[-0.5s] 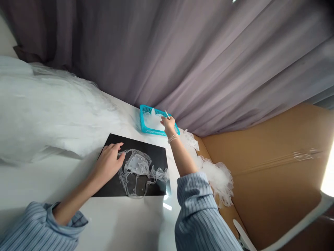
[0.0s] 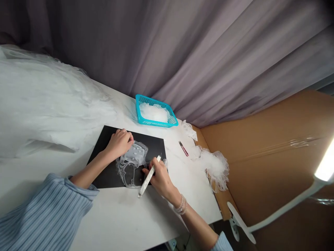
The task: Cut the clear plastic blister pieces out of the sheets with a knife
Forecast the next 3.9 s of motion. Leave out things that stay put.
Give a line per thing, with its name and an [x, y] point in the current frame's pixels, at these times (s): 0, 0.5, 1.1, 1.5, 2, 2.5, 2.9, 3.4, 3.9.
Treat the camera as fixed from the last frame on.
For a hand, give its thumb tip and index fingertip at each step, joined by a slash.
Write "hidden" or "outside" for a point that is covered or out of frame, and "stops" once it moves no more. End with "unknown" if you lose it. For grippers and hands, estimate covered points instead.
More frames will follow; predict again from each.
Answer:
craft knife with white wrapped handle: [149, 177] [179, 162] [141, 144] [143, 149] [139, 159] [126, 175] [143, 156] [129, 177] [141, 157]
clear plastic blister piece: [136, 152] [130, 139] [121, 140] [121, 140] [121, 140] [121, 140] [121, 140] [121, 140] [125, 138]
left hand: [136, 139]/[133, 134] [125, 130]/[123, 126] [124, 167]/[128, 151] [125, 180]/[129, 155] [125, 185]/[127, 159] [124, 188]/[123, 162] [126, 191]/[129, 157] [124, 180]/[123, 156] [120, 182]/[124, 153]
right hand: [146, 169]/[152, 170] [173, 155]/[170, 158] [128, 140]/[124, 138] [126, 150]/[122, 150] [125, 154]/[121, 153] [123, 158]/[118, 152] [129, 150]/[122, 144] [122, 162]/[118, 154] [133, 148]/[125, 142]

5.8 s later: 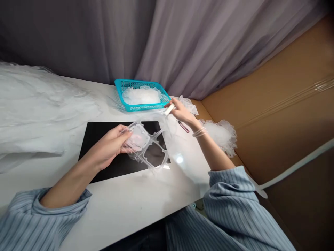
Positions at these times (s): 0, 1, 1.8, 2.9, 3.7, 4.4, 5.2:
craft knife with white wrapped handle: [169, 109] [136, 150] [126, 177] [163, 120] [175, 122] [149, 180] [155, 137]
clear plastic blister piece: [137, 139] [122, 143] [122, 143] [143, 134] [153, 124] [123, 151] [118, 147]
cut-out plastic sheet skeleton: [151, 143] [137, 140] [137, 140] [134, 149] [138, 145] [137, 136] [139, 143]
left hand: [134, 132]/[133, 133] [120, 176]/[120, 156] [119, 181]/[121, 159] [120, 179]/[123, 158] [119, 179]/[123, 158] [126, 136]/[132, 142] [123, 139]/[123, 138]
right hand: [169, 109]/[172, 106] [117, 152]/[115, 154] [118, 161]/[113, 158] [150, 121]/[148, 121] [165, 119]/[164, 117] [132, 155]/[125, 156] [134, 134]/[147, 136]

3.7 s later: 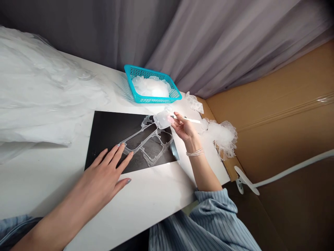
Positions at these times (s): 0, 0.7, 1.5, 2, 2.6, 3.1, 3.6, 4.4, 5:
craft knife with white wrapped handle: [186, 119] [174, 180] [170, 134] [158, 142] [167, 144] [164, 149] [166, 143] [199, 166] [199, 156]
clear plastic blister piece: [163, 119] [135, 146] [130, 141] [131, 143] [133, 144] [133, 145] [136, 148] [143, 153] [136, 145]
cut-out plastic sheet skeleton: [150, 140] [158, 132] [155, 140] [149, 136] stops
left hand: [131, 175]/[132, 153] [142, 131]/[145, 136] [137, 133]/[136, 132] [136, 133]/[134, 134] [147, 138]/[144, 141] [148, 138]/[145, 141] [150, 145]/[148, 142] [144, 150]/[142, 152] [139, 133]/[145, 129]
right hand: [176, 115]/[175, 113] [153, 152]/[145, 152] [150, 129]/[161, 131] [145, 131]/[156, 132] [145, 132]/[158, 134] [146, 133]/[159, 136] [153, 129]/[163, 137] [159, 149]/[187, 157] [159, 137]/[172, 147]

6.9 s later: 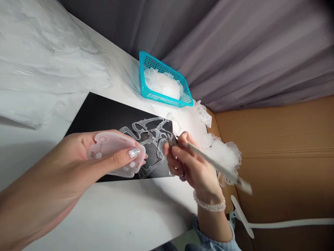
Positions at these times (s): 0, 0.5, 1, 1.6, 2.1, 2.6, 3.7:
craft knife with white wrapped handle: [214, 164] [183, 193] [174, 197] [172, 197] [179, 199] [173, 199] [190, 139]
clear plastic blister piece: [117, 153] hidden hidden [113, 165] [113, 166] [114, 168] hidden
pink and black thread snips: [175, 148] [163, 161] [156, 165] [154, 164] [160, 164] [154, 167] [193, 136]
right hand: [176, 146]/[186, 148] [154, 163]/[172, 168] [143, 176]/[166, 176] [142, 175]/[166, 175] [150, 173]/[172, 174] [147, 175]/[168, 179] [191, 134]/[195, 138]

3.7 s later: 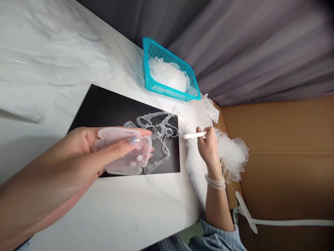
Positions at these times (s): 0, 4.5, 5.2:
craft knife with white wrapped handle: [196, 135] [186, 89] hidden
pink and black thread snips: [200, 131] [199, 138] [199, 138]
right hand: [197, 130]/[202, 133] [172, 55]/[171, 57] unknown

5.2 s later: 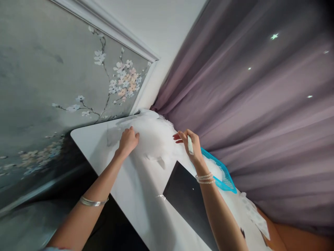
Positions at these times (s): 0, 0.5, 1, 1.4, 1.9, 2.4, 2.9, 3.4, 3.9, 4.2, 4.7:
craft knife with white wrapped handle: [190, 144] [206, 157] [210, 152] [260, 230] [254, 225] [239, 232] [241, 237] outside outside [253, 231] [246, 207]
full plastic blister sheet: hidden [147, 132] [197, 135] [191, 184] [186, 191] [184, 187] stops
left hand: [140, 131]/[136, 127] [145, 116]/[141, 112] [257, 124]/[235, 111] [202, 149]/[195, 143] [203, 196]/[200, 189] [206, 244]/[208, 222] [213, 250]/[210, 225] outside/[209, 226] [214, 249]/[207, 226] outside/[212, 225] outside/[211, 225]
right hand: [180, 131]/[184, 140] [197, 144]/[200, 152] [205, 146]/[192, 147] [239, 217]/[245, 220] [244, 208]/[233, 206] [222, 218]/[217, 217] [218, 220]/[214, 221] [217, 229]/[212, 225] [213, 230]/[206, 217] [232, 211]/[226, 204] [234, 200]/[229, 199]

